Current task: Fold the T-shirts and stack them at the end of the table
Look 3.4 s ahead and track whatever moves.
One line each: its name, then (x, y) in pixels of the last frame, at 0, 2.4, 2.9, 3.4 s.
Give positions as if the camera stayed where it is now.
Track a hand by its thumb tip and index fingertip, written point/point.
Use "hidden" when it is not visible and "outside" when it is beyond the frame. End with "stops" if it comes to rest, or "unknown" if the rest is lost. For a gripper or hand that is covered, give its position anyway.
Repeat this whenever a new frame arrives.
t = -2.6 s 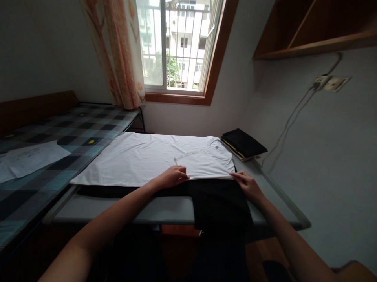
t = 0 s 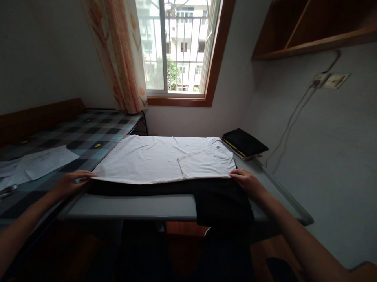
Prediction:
left hand: (93, 178)/(97, 178) (68, 191)/(66, 194) (63, 180)/(62, 182) unknown
right hand: (233, 178)/(227, 177) (251, 193)/(245, 191) (252, 189)/(247, 188) (227, 157)/(224, 158)

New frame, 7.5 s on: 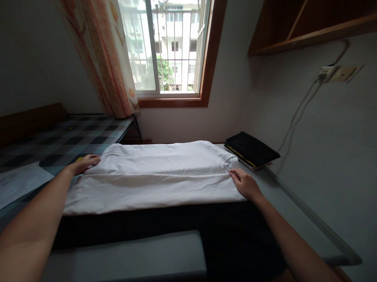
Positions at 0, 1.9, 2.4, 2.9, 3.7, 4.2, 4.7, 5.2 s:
right hand: (231, 174)/(228, 173) (235, 176)/(234, 174) (235, 171)/(234, 171) (240, 175)/(238, 175) (246, 182)/(247, 183) (228, 176)/(229, 177) (228, 171)/(229, 175) (227, 171)/(229, 174)

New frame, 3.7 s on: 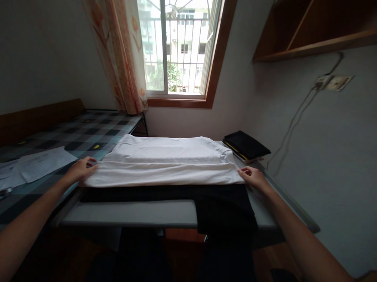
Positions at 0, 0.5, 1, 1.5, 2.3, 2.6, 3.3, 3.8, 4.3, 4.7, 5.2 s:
left hand: (98, 166)/(95, 164) (144, 165)/(141, 167) (145, 161)/(140, 164) (122, 158)/(119, 163) (124, 158)/(119, 163) (136, 157)/(130, 164) (132, 158)/(127, 164) (132, 158)/(128, 164) (124, 156)/(118, 161) (123, 153)/(115, 159) (124, 151)/(118, 158)
right hand: (237, 170)/(239, 172) (222, 164)/(223, 167) (223, 161)/(224, 165) (222, 161)/(225, 164) (222, 163)/(224, 164) (205, 162)/(207, 162) (184, 161)/(189, 164) (218, 158)/(220, 164) stops

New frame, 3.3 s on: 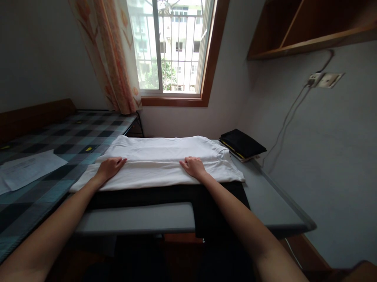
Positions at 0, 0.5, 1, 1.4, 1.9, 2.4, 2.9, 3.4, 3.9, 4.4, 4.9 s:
left hand: (126, 160)/(121, 167) (126, 160)/(121, 167) (117, 159)/(112, 164) (115, 156)/(108, 162) (117, 154)/(111, 161) (118, 156)/(111, 162) (160, 161)/(160, 160) (166, 162)/(164, 163) (164, 162)/(163, 163) (184, 177)/(189, 173) (185, 182)/(191, 172)
right hand: (180, 162)/(185, 165) (214, 158)/(217, 164) (215, 158)/(217, 163) (218, 156)/(218, 161) (216, 159)/(218, 163) (219, 160)/(220, 163) (224, 163)/(225, 165) (225, 162)/(225, 165) (224, 162)/(225, 164) (206, 165)/(205, 161) (205, 166)/(204, 164)

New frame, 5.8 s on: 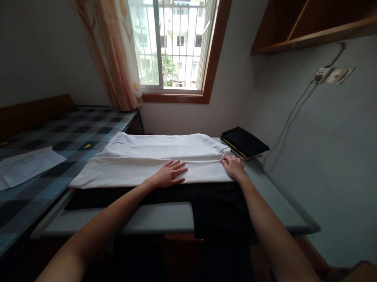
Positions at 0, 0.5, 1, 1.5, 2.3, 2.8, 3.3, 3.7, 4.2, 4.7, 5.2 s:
left hand: (184, 181)/(189, 170) (140, 150)/(140, 152) (144, 150)/(141, 158) (146, 149)/(142, 157) (103, 156)/(96, 159) (104, 156)/(96, 158) unknown
right hand: (221, 160)/(222, 161) (221, 161)/(222, 161) (221, 161)/(222, 161) (222, 160)/(223, 161) (222, 160)/(223, 161) (223, 158)/(224, 160) (222, 159)/(224, 161) (222, 160)/(223, 161) (222, 160)/(223, 161) (206, 165)/(204, 159) (203, 177)/(201, 164)

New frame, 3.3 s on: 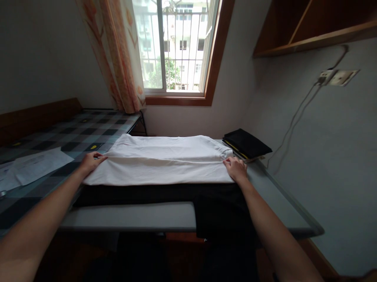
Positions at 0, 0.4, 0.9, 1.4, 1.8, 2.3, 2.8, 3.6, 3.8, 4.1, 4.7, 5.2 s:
white T-shirt: (166, 160) (166, 159) (166, 160) (165, 160) (165, 160) (163, 160) (163, 159) (164, 160) (164, 160) (164, 162) (164, 169) (164, 170)
right hand: (224, 160)/(226, 162) (224, 161)/(225, 163) (224, 161)/(226, 163) (208, 166)/(206, 160) (205, 178)/(203, 165) (223, 176)/(220, 165) (242, 183)/(236, 175) (246, 180)/(244, 182) (248, 176)/(248, 181) (252, 179)/(252, 183) (256, 193)/(257, 196) (257, 198)/(257, 200)

